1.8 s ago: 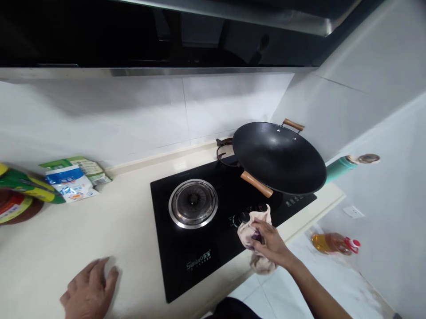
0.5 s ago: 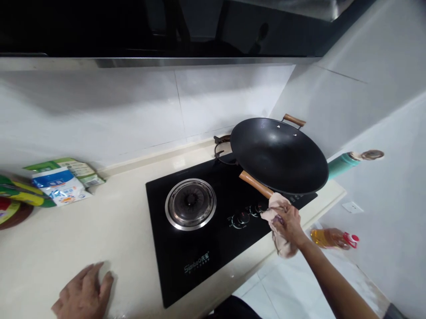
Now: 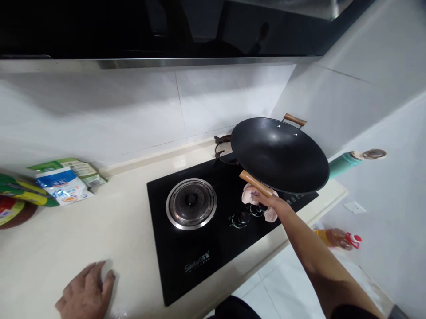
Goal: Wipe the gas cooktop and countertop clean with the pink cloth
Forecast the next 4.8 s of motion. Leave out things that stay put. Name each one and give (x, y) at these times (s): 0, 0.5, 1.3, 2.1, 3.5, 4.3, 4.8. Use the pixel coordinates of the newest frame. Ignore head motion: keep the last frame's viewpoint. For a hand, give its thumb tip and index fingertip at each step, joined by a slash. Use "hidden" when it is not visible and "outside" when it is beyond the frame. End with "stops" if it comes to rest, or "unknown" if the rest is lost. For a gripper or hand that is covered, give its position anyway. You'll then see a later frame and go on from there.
pink cloth: (267, 207) (255, 194) (226, 245) (267, 226) (205, 237) (254, 269) (241, 268)

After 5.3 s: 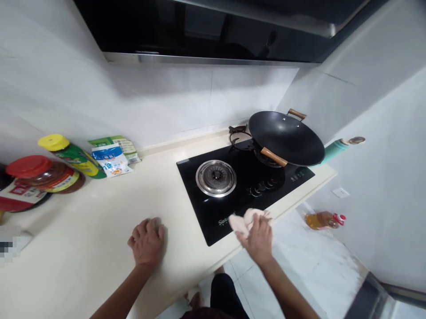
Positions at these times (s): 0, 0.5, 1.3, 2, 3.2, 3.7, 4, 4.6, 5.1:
pink cloth: (248, 223) (202, 273) (244, 217) (197, 243) (225, 235) (237, 206) (241, 178) (218, 159) (181, 174)
left hand: (159, 226)/(155, 222) (158, 228)/(155, 222) (158, 229)/(155, 224) (158, 229)/(155, 223) (158, 228)/(156, 222) (131, 236)/(130, 229) (120, 242)/(109, 235) (120, 247)/(109, 240) (119, 248)/(109, 242)
right hand: (239, 229)/(255, 214) (204, 269)/(197, 249) (230, 216)/(239, 200) (182, 271)/(180, 244) (226, 243)/(228, 226) (235, 203)/(238, 194) (239, 172)/(244, 167) (215, 157)/(215, 151) (174, 177)/(172, 168)

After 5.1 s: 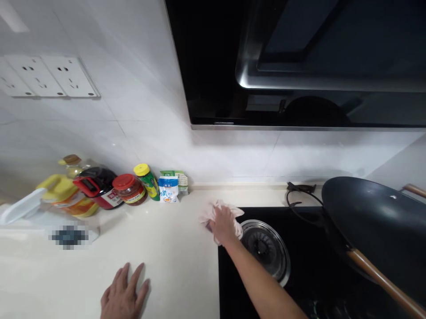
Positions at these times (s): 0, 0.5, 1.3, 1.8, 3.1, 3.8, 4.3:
pink cloth: (222, 221) (207, 276) (264, 204) (212, 202) (205, 233) (232, 219) outside
right hand: (213, 222)/(215, 209) (204, 293)/(200, 268) (258, 197)/(267, 196) (205, 202)/(209, 195) (194, 249)/(196, 236) (217, 241)/(220, 230) outside

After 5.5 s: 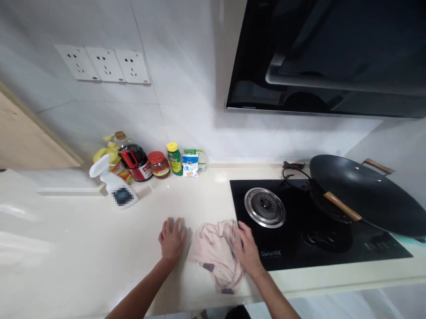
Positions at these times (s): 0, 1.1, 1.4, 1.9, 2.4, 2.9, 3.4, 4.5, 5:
pink cloth: (216, 253) (206, 203) (171, 212) (184, 239) (209, 215) (219, 271) (185, 221) (213, 246) (203, 261)
left hand: (183, 230)/(181, 221) (215, 204)/(211, 193) (181, 210)/(176, 203) (197, 237)/(194, 225) (224, 217)/(219, 208) (237, 288)/(234, 271) (195, 237)/(190, 227) (221, 256)/(220, 242) unknown
right hand: (234, 239)/(231, 228) (249, 235)/(246, 226) stops

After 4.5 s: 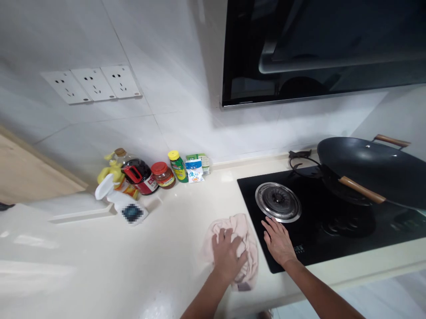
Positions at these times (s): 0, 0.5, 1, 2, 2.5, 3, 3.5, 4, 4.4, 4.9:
pink cloth: (232, 250) (224, 267) (216, 286) (247, 265) (259, 254) (254, 223) (292, 231) (274, 240) (274, 260) (264, 267)
right hand: (266, 233)/(261, 222) (266, 232)/(261, 222) (266, 232)/(260, 222) (235, 300)/(227, 270) (261, 273)/(253, 260) (247, 218)/(244, 210) (297, 226)/(285, 219) (264, 251)/(261, 243) (281, 274)/(268, 258) (271, 287)/(261, 258)

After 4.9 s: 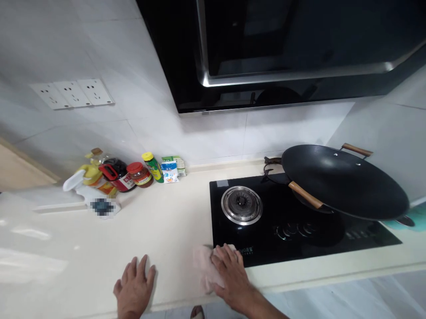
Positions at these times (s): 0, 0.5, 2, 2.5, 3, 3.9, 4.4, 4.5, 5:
pink cloth: (212, 268) (205, 236) (220, 276) (261, 263) (232, 254) (258, 226) (259, 220) (260, 220) (261, 200)
left hand: (148, 267)/(145, 258) (150, 269)/(146, 259) (151, 268)/(153, 255) (152, 268)/(153, 255) (151, 269)/(154, 255) (187, 231)/(186, 220) stops
right hand: (213, 287)/(211, 259) (195, 234)/(198, 224) (214, 289)/(213, 266) (269, 261)/(263, 247) (231, 254)/(229, 239) (259, 223)/(262, 216) (259, 217)/(261, 208) (259, 215)/(261, 206) (262, 193)/(261, 189)

